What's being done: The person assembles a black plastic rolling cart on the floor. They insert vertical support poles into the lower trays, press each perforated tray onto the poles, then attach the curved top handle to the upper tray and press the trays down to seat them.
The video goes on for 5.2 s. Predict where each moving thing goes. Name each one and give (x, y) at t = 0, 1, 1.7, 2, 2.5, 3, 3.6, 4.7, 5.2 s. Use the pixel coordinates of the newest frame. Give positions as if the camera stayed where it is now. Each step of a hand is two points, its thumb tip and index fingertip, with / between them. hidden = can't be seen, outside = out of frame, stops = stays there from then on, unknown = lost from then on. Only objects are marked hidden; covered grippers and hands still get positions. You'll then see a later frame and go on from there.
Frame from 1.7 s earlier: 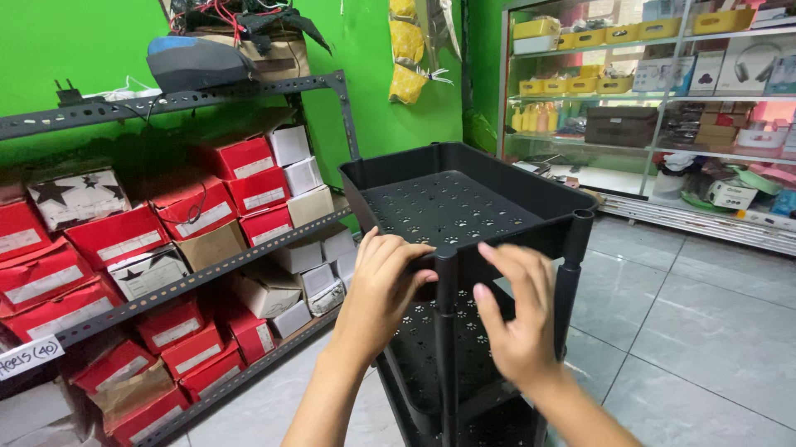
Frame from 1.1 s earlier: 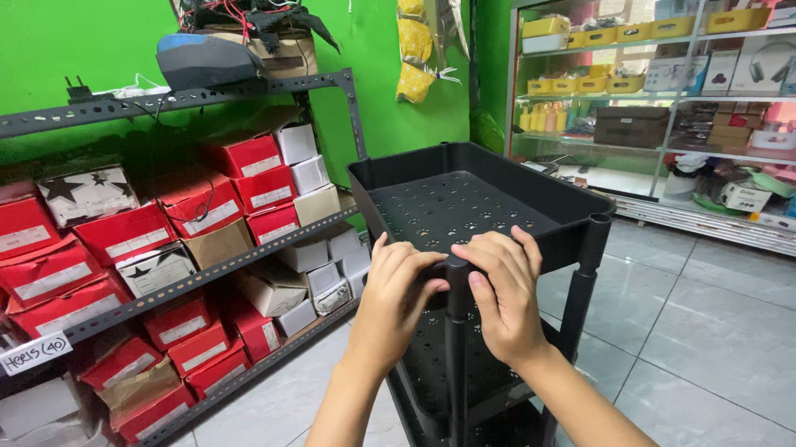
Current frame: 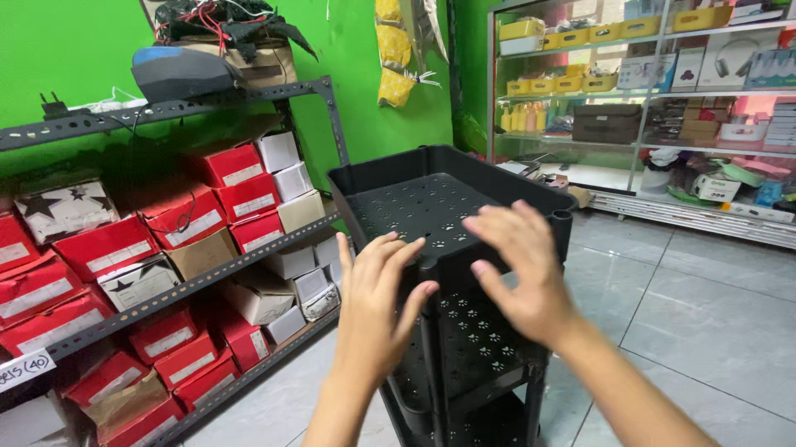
black plastic rolling cart: (450, 288) (450, 279) (438, 280) (433, 283) (431, 279) (430, 275) (427, 281) (431, 287) (435, 290)
left hand: (431, 284)/(418, 242) (487, 269)/(509, 217) (459, 273)/(475, 232) (462, 269)/(473, 230) (485, 268)/(500, 226) (491, 268)/(505, 231) (463, 281)/(479, 245) (369, 291)/(355, 267) (391, 295)/(376, 272)
right hand: (478, 266)/(472, 224) (547, 244)/(549, 211) (516, 262)/(522, 225) (529, 248)/(518, 228) (534, 253)/(519, 232) (538, 261)/(526, 239) (514, 265)/(505, 234) (385, 306)/(384, 259) (408, 305)/(406, 263)

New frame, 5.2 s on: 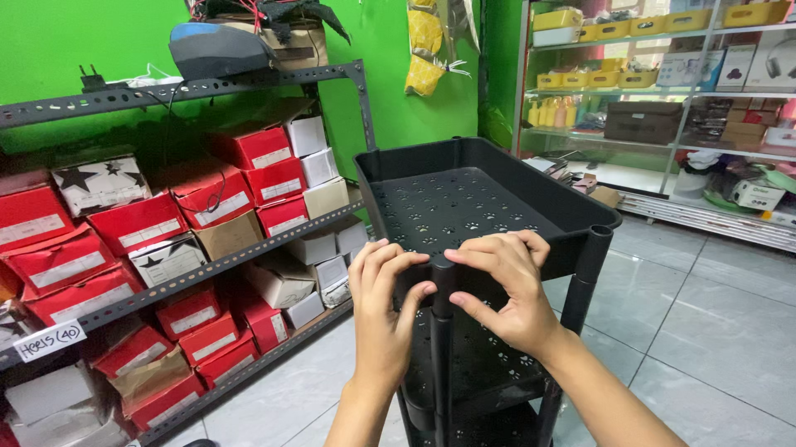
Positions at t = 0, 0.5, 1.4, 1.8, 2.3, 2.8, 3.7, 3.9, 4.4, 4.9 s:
black plastic rolling cart: (479, 286) (477, 283) (475, 284) (475, 287) (470, 289) (466, 290) (455, 295) (457, 296) (463, 297) (473, 299)
left hand: (431, 287)/(418, 263) (426, 290)/(412, 260) (433, 268)/(415, 250) (489, 273)/(462, 252) (486, 266)/(472, 230) (443, 240)/(433, 221) (507, 249)/(491, 232) (505, 249)/(491, 229) (424, 229)/(407, 213) (451, 233)/(430, 221)
right hand: (449, 299)/(451, 255) (446, 298)/(447, 255) (455, 299)/(463, 258) (510, 295)/(517, 254) (519, 260)/(514, 248) (477, 264)/(473, 241) (562, 253)/(558, 243) (558, 251)/(554, 241) (463, 265)/(467, 216) (491, 255)/(490, 226)

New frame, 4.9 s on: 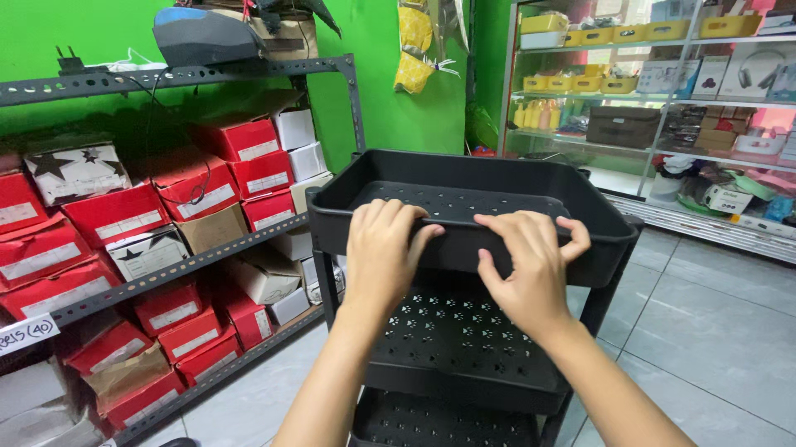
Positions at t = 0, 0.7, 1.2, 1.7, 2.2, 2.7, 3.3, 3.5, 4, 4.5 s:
black plastic rolling cart: (463, 296) (479, 295) (479, 293) (489, 293) (481, 286) (481, 287) (484, 289) (479, 289) (455, 292) (433, 287)
left hand: (442, 230)/(421, 218) (408, 225)/(401, 206) (342, 232)/(342, 211) (372, 240)/(365, 223) (440, 252)/(428, 230) (490, 253)/(476, 228) (453, 252)/(439, 223) (460, 255)/(442, 224) (487, 255)/(461, 226) (493, 245)/(462, 222)
right hand: (481, 252)/(480, 223) (494, 241)/(494, 219) (391, 246)/(391, 218) (420, 254)/(423, 227) (478, 249)/(483, 233) (525, 235)/(521, 229) (477, 256)/(479, 233) (483, 261)/(485, 240) (508, 256)/(510, 238) (510, 254)/(520, 209)

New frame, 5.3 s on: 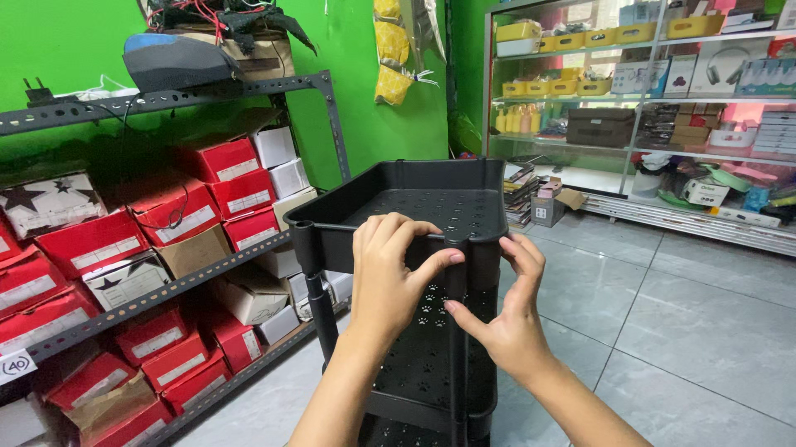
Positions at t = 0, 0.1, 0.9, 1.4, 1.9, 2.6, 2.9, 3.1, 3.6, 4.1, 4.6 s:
black plastic rolling cart: (405, 298) (406, 298) (405, 296) (404, 301) (403, 301) (419, 298) (425, 296) (425, 295) (429, 297) (430, 299) (437, 297)
left hand: (460, 256)/(433, 234) (459, 257)/(433, 235) (462, 270)/(434, 239) (392, 243)/(379, 213) (397, 249)/(384, 225) (431, 246)/(419, 221) (437, 249)/(436, 217) (440, 245)/(441, 213) (380, 225)/(371, 199) (342, 232)/(342, 235) (361, 239)/(359, 241)
right hand: (448, 304)/(508, 238) (449, 306)/(509, 239) (482, 263)/(470, 239) (417, 273)/(423, 219) (428, 252)/(412, 232) (483, 243)/(456, 230) (500, 233)/(474, 225) (499, 229)/(478, 225) (452, 256)/(441, 223) (419, 263)/(420, 219) (435, 265)/(437, 223)

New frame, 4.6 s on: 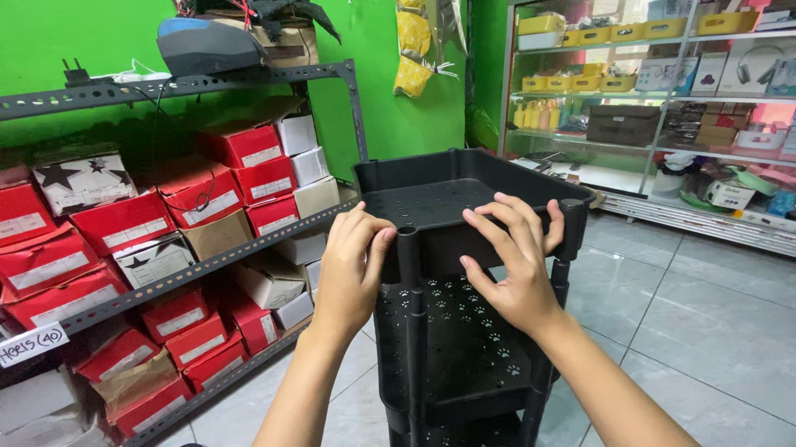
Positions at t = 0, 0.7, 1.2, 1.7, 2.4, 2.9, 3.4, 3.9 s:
left hand: (391, 231)/(389, 233) (411, 238)/(405, 236) (414, 240)/(408, 235) (414, 244)/(405, 238) (409, 251)/(405, 247) (411, 253)/(407, 250) (465, 246)/(461, 219) (553, 257)/(536, 195)
right hand: (463, 260)/(468, 217) (466, 301)/(486, 273) (431, 314)/(440, 308) (429, 314)/(441, 307) (459, 260)/(442, 228) (461, 264)/(445, 231) (517, 233)/(517, 195) (565, 224)/(568, 187)

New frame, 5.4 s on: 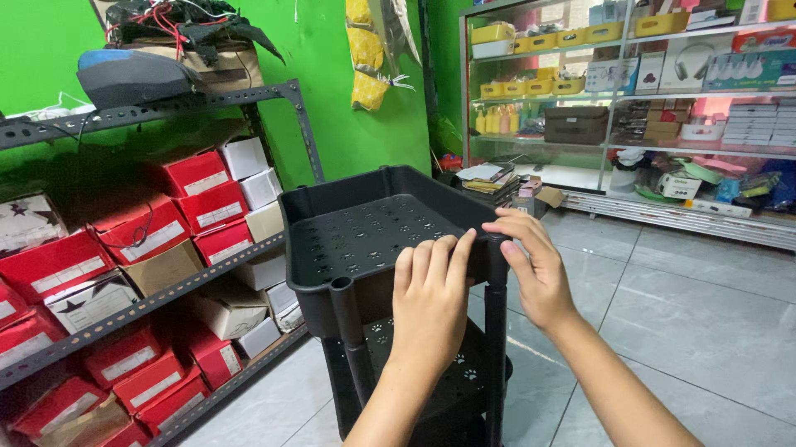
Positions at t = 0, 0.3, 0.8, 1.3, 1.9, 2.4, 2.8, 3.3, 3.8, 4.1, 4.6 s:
black plastic rolling cart: (400, 303) (401, 301) (402, 305) (396, 321) (391, 324) (388, 314) (384, 308) (386, 300) (384, 305) (377, 315) (388, 318)
left hand: (455, 280)/(465, 229) (461, 284)/(469, 234) (464, 288)/(473, 235) (430, 288)/(437, 251) (336, 307)/(329, 282) (339, 310)/(330, 286) (339, 309)/(330, 287) (339, 308)/(333, 289) (334, 306)/(329, 285) (300, 297)/(301, 270) (319, 298)/(307, 288)
right hand: (505, 244)/(489, 228) (512, 249)/(495, 232) (517, 250)/(501, 233) (470, 259)/(458, 252) (370, 291)/(349, 277) (376, 297)/(351, 285) (375, 297)/(348, 283) (379, 298)/(350, 285) (373, 292)/(350, 284) (330, 329)/(331, 279) (337, 325)/(335, 299)

